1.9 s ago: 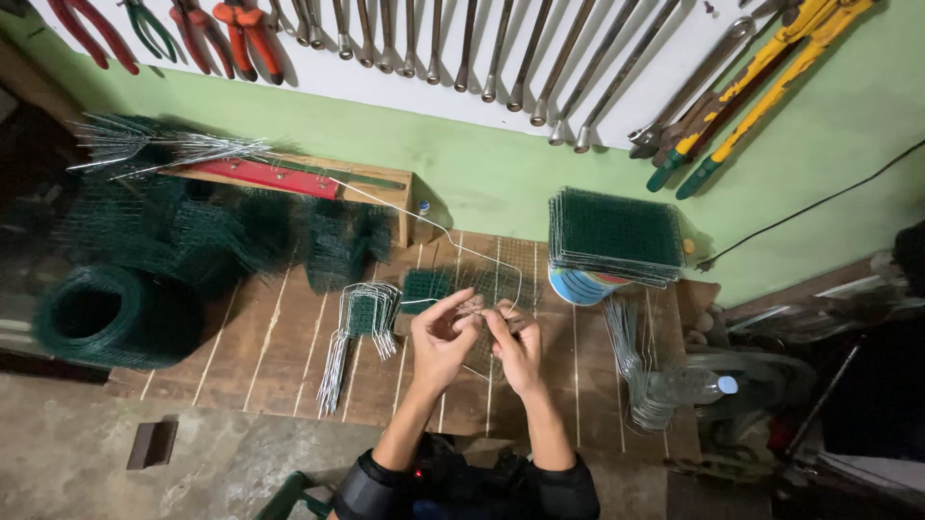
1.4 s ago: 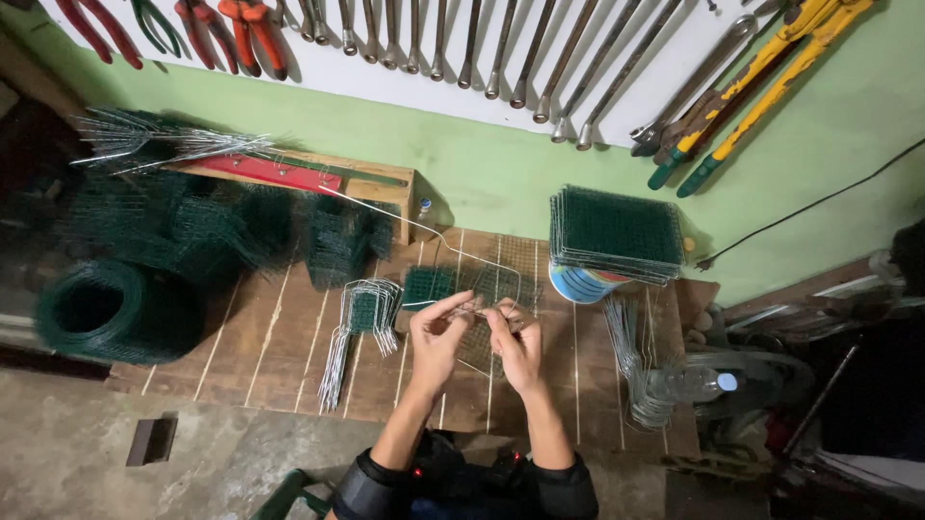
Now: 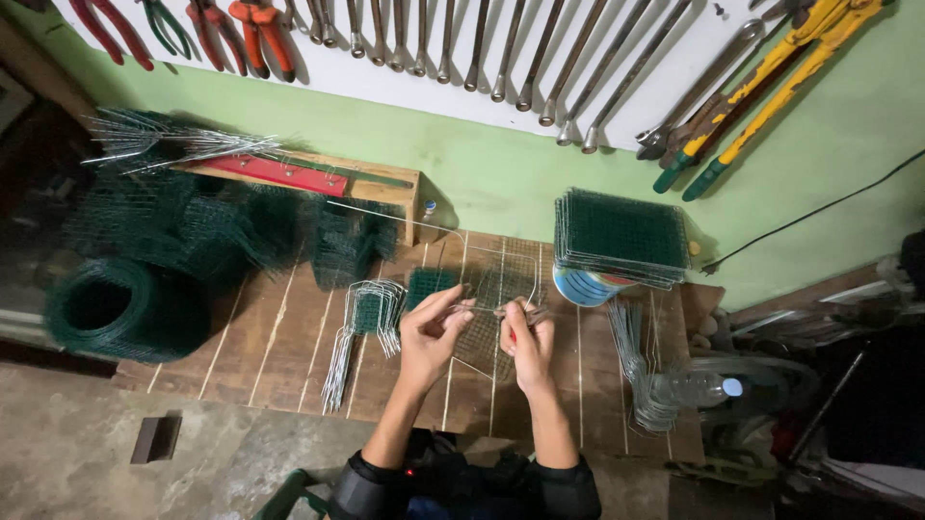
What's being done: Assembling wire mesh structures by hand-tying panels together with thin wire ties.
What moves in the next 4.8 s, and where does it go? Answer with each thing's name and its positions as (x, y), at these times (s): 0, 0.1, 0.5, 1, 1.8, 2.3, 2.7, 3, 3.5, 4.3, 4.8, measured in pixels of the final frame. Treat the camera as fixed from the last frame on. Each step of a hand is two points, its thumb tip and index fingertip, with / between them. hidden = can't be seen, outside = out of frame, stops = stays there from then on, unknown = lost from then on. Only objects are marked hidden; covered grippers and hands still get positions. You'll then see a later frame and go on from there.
bent silver wire: (506, 253) (506, 253) (503, 259) (511, 253) (505, 258) (503, 262) (504, 266) (505, 264) (506, 270) (488, 360) (470, 347)
small red-handled pliers: (523, 319) (523, 319) (523, 324) (529, 323) (525, 325) (523, 328) (524, 327) (526, 329) (527, 330) (524, 343) (525, 334)
left hand: (469, 316)/(463, 286) (470, 316)/(463, 286) (464, 307)/(456, 287) (469, 310)/(469, 287) (466, 305)/(464, 291) (462, 307)/(462, 293) (459, 308)/(459, 298) (469, 315)/(468, 297) (467, 315)/(465, 300) (462, 317)/(437, 261) (447, 301)/(431, 271)
right hand: (513, 304)/(502, 318) (512, 305)/(502, 318) (503, 309)/(491, 323) (520, 306)/(511, 320) (512, 309)/(503, 324) (508, 311)/(501, 325) (509, 313)/(506, 334) (511, 315)/(502, 327) (508, 317)/(506, 335) stops

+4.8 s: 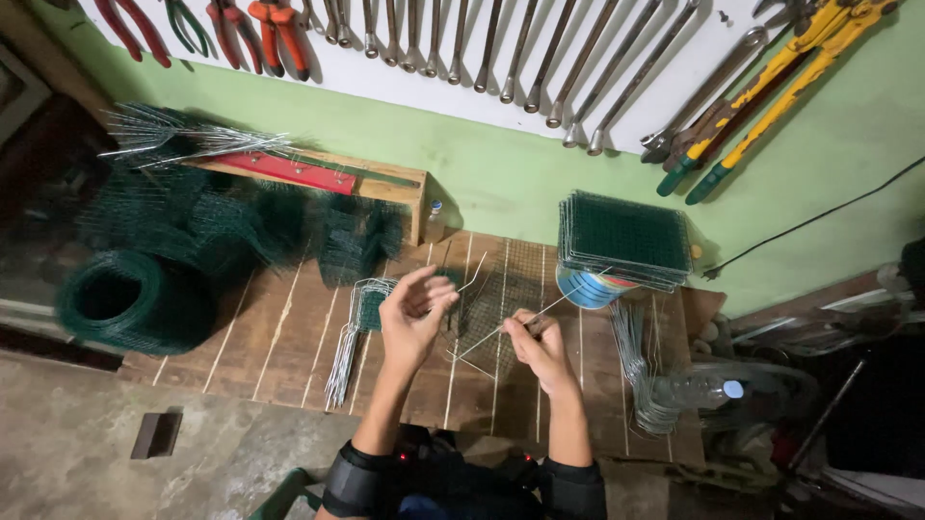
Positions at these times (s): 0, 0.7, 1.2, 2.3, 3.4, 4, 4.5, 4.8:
bent silver wire: (474, 345) (479, 306) (481, 308) (481, 312) (481, 310) (482, 310) (495, 312) (494, 315)
left hand: (452, 298)/(438, 269) (492, 317)/(486, 287) (477, 311)/(474, 297) (487, 320)/(484, 291) (486, 314)/(479, 291) (489, 316)/(488, 292) (484, 324)/(480, 295) (481, 319)/(476, 302)
right hand: (510, 322)/(508, 336) (519, 305)/(506, 310) (504, 311)/(491, 316) (509, 309)/(501, 322) (504, 312)/(500, 328) (514, 311)/(508, 324) (531, 312)/(517, 320) (524, 314)/(511, 322)

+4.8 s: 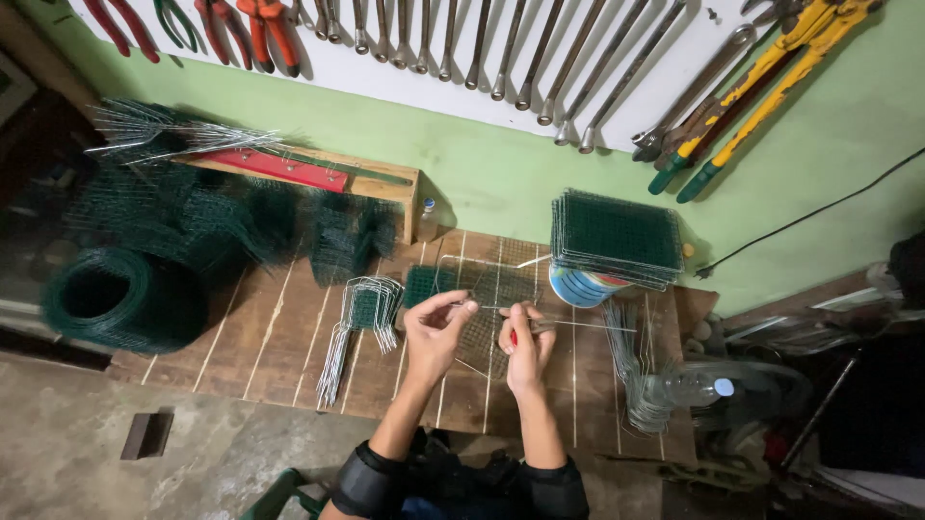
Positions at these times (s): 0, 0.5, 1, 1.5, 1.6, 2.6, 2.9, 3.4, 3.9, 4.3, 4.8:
bent silver wire: (487, 306) (489, 303) (493, 302) (492, 303) (492, 303) (486, 308) (468, 320) (433, 318) (402, 317) (392, 326) (386, 311)
small red-handled pliers: (517, 334) (521, 331) (524, 331) (525, 331) (525, 331) (518, 333) (511, 334) (476, 328) (448, 332) (451, 325) (453, 316)
left hand: (474, 310)/(470, 293) (477, 310)/(472, 287) (474, 308)/(475, 283) (478, 310)/(476, 289) (473, 305)/(475, 289) (460, 307)/(460, 284) (448, 304)/(436, 268) (405, 284)/(404, 285) (382, 285)/(378, 287) (373, 280)/(373, 281) (349, 278)/(359, 273)
right hand: (518, 306)/(505, 314) (523, 304)/(509, 312) (528, 303)/(513, 311) (531, 303)/(518, 311) (529, 303)/(516, 313) (520, 304)/(506, 315) (506, 308)/(494, 322) (454, 314)/(453, 313) (427, 316)/(427, 310) (425, 317)/(425, 319) (430, 312)/(429, 304)

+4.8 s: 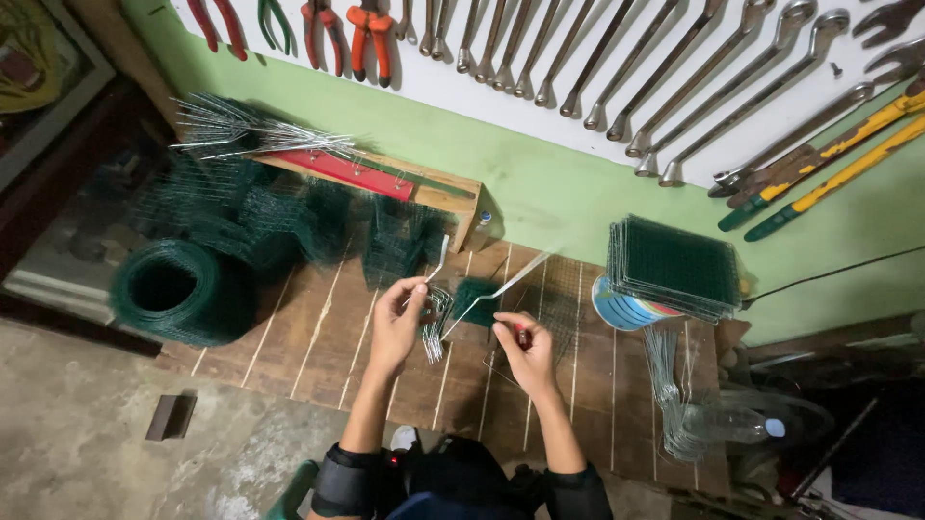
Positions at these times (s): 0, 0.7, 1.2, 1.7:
bent silver wire: (455, 324) (415, 296) hidden hidden
small red-handled pliers: (520, 334) (463, 332) (447, 327) (445, 318)
left hand: (424, 288)/(432, 283) (415, 314)/(401, 283) (393, 306)/(379, 282) (397, 343)/(392, 318)
right hand: (497, 327)/(496, 320) (442, 335)/(438, 307) (431, 328)/(436, 332) (431, 315)/(433, 321)

